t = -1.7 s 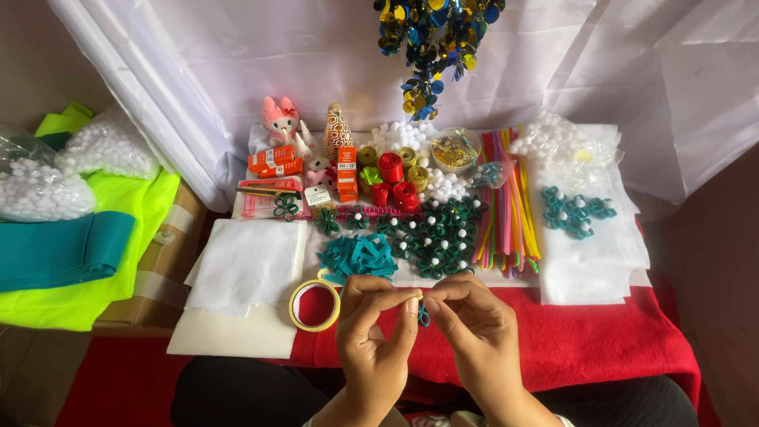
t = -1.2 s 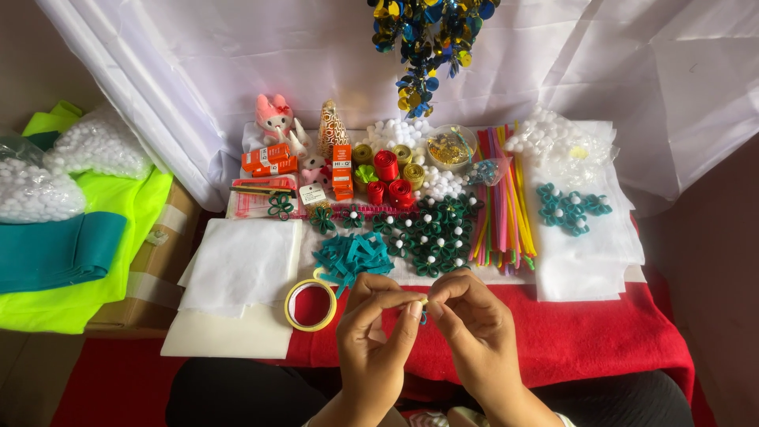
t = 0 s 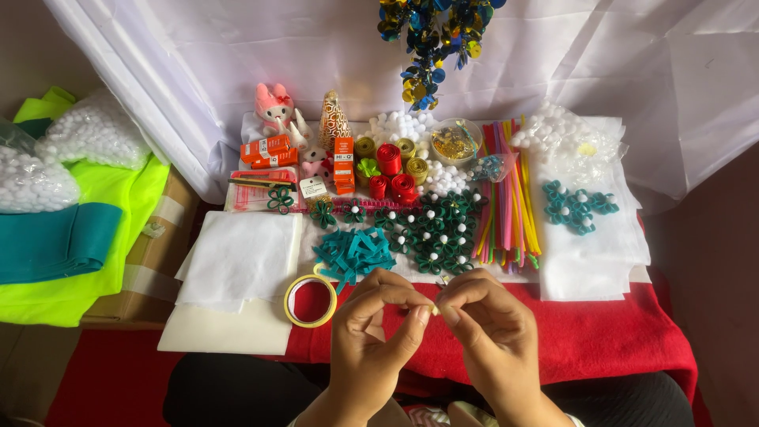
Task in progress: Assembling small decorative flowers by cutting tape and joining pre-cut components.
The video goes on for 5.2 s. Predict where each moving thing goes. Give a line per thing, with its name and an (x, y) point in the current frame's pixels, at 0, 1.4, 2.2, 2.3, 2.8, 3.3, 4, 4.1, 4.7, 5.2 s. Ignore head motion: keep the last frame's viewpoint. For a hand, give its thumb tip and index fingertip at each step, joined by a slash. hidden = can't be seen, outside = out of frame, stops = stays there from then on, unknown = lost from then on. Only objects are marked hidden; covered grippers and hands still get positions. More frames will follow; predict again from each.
white pom-pom: hidden hidden hidden hidden (458, 179) (460, 274) (450, 363) (449, 360) (452, 358) (477, 328)
small piece of yellow tape: (433, 310) (427, 311) (375, 280) (375, 276) (384, 276) (405, 299) (441, 362) (441, 360) hidden hidden
left hand: (426, 315)/(429, 313) (422, 319)/(424, 318) (371, 285)/(376, 288) (371, 282)/(375, 285) (381, 282)/(385, 283) (401, 308)/(403, 304) (436, 363)/(437, 360) (437, 362)/(438, 360) (438, 362)/(440, 355) (487, 385)/(469, 329)
right hand: (447, 316)/(446, 314) (438, 314)/(435, 312) (453, 192)/(451, 181) (450, 191)/(449, 180) (455, 181)/(454, 173) (463, 285)/(463, 263) (451, 383)/(461, 364) (451, 381)/(462, 359) (450, 369)/(467, 363) (476, 343)/(493, 341)

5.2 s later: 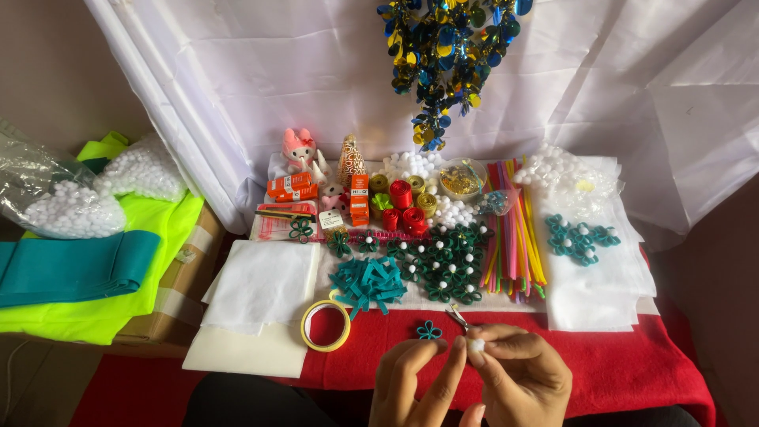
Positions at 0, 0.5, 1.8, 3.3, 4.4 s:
white pom-pom: (476, 346) (475, 342) (438, 336) hidden hidden
left hand: (484, 399)/(467, 344) (486, 395)/(470, 346) (434, 354)/(427, 321) (435, 352)/(429, 307) (434, 351)/(433, 333)
right hand: (475, 361)/(490, 359) (477, 356)/(488, 340) (441, 344)/(439, 333) (432, 339)/(427, 333) (454, 343)/(455, 336)

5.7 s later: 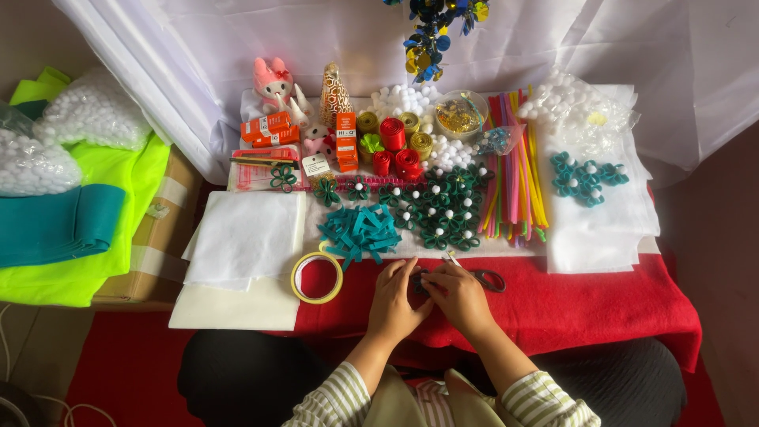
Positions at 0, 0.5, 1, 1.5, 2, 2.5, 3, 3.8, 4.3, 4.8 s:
teal ribbon flower: (419, 282) (421, 283) (419, 283) (414, 285) (395, 318) (392, 322) (402, 319) (629, 206) (617, 198) (614, 197)
white pom-pom: hidden hidden hidden (418, 283) (400, 309) (399, 313) (407, 311) hidden hidden hidden
left hand: (430, 303)/(417, 256) (430, 303)/(417, 257) (433, 309)/(418, 253) (374, 260)/(403, 248) (361, 262)/(442, 257) (344, 266)/(434, 252) (354, 265)/(438, 251) (396, 295)/(374, 259) stops
right hand: (426, 287)/(425, 278) (427, 286)/(424, 279) (427, 286)/(424, 280) (423, 294)/(420, 280) (406, 336)/(402, 317) (406, 337)/(401, 319) (410, 333)/(411, 315) (626, 214)/(632, 209) (623, 206)/(628, 202) (624, 202)/(628, 199)

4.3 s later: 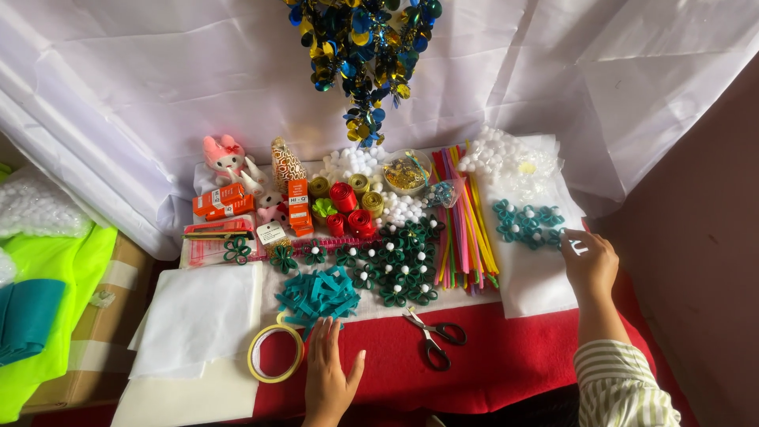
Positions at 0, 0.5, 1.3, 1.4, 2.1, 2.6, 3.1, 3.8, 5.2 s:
black-handled scissors: (429, 333) (429, 333) (429, 333) (429, 333) (429, 333) (429, 333) (427, 334) (426, 370) (425, 341)
small piece of yellow tape: (412, 311) (412, 311) (412, 311) (412, 311) (412, 311) (412, 311) (412, 311) (395, 348) (398, 374)
left hand: (362, 354)/(336, 321) (362, 355)/(337, 322) (362, 354)/(338, 322) (362, 354)/(338, 322) (362, 354)/(336, 324) (333, 353)/(312, 327) (358, 333)/(358, 322) (380, 347)/(385, 338) (370, 375)/(399, 375)
right hand: (563, 242)/(567, 238) (563, 238)/(566, 236) (559, 240)/(563, 235) (559, 241)/(563, 236) (490, 315)/(494, 303) (443, 357)/(447, 334) (444, 357)/(446, 335) (438, 386)/(439, 356) (405, 386)/(401, 378)

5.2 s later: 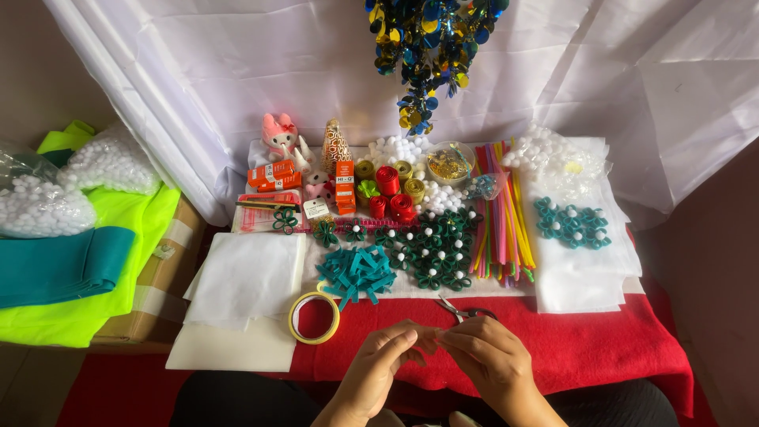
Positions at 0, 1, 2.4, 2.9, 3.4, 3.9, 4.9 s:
short teal ribbon strip: hidden hidden (338, 276) (414, 322) (426, 333) (424, 341) (423, 346)
small piece of yellow tape: (436, 336) (460, 343) (455, 344) stops
left hand: (410, 334)/(436, 338) (354, 284)/(356, 272) (342, 279)/(338, 270) (414, 348)/(415, 340) (418, 358)/(422, 350) (417, 355)/(414, 351) (419, 356)/(413, 350)
right hand: (444, 344)/(443, 334) (467, 344)/(459, 339) (461, 344)/(455, 344) (453, 348)/(427, 332) (462, 345)/(433, 337) (461, 348)/(433, 349) (460, 348)/(435, 345)

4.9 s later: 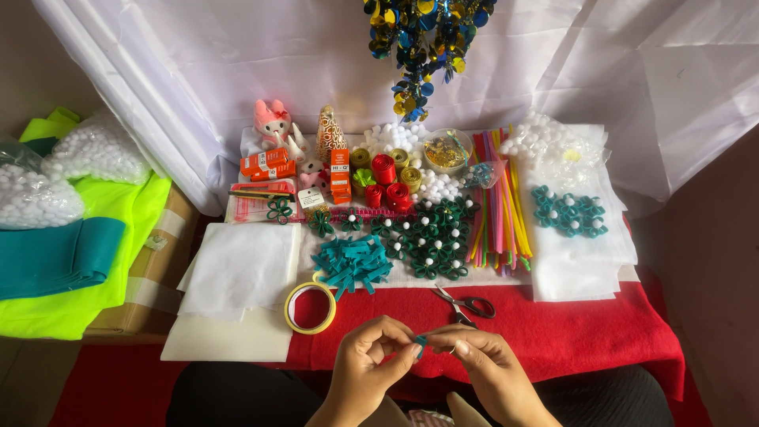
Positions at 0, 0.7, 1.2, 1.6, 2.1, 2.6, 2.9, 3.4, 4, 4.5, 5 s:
short teal ribbon strip: (420, 345) (423, 351) (422, 381) (417, 379) (424, 359) stops
small piece of yellow tape: (453, 350) (452, 357) (443, 387) (441, 388) (436, 367) (451, 362) (445, 361) (435, 361) hidden hidden hidden
left hand: (416, 355)/(409, 350) (416, 358)/(415, 347) (425, 395)/(430, 388) (427, 391)/(425, 385) (427, 374)/(426, 366) (421, 369)/(421, 358) (422, 370)/(423, 361) (420, 368)/(423, 357) (424, 371)/(423, 360) (421, 373)/(420, 362) (421, 366)/(420, 354)
right hand: (458, 347)/(432, 344) (458, 355)/(460, 351) (447, 390)/(460, 369) (440, 391)/(454, 368) (440, 382)/(442, 371) (454, 367)/(456, 356) (448, 372)/(445, 364) (445, 371)/(436, 368) (444, 371)/(435, 367) (445, 372)/(437, 365) (434, 378)/(435, 359)

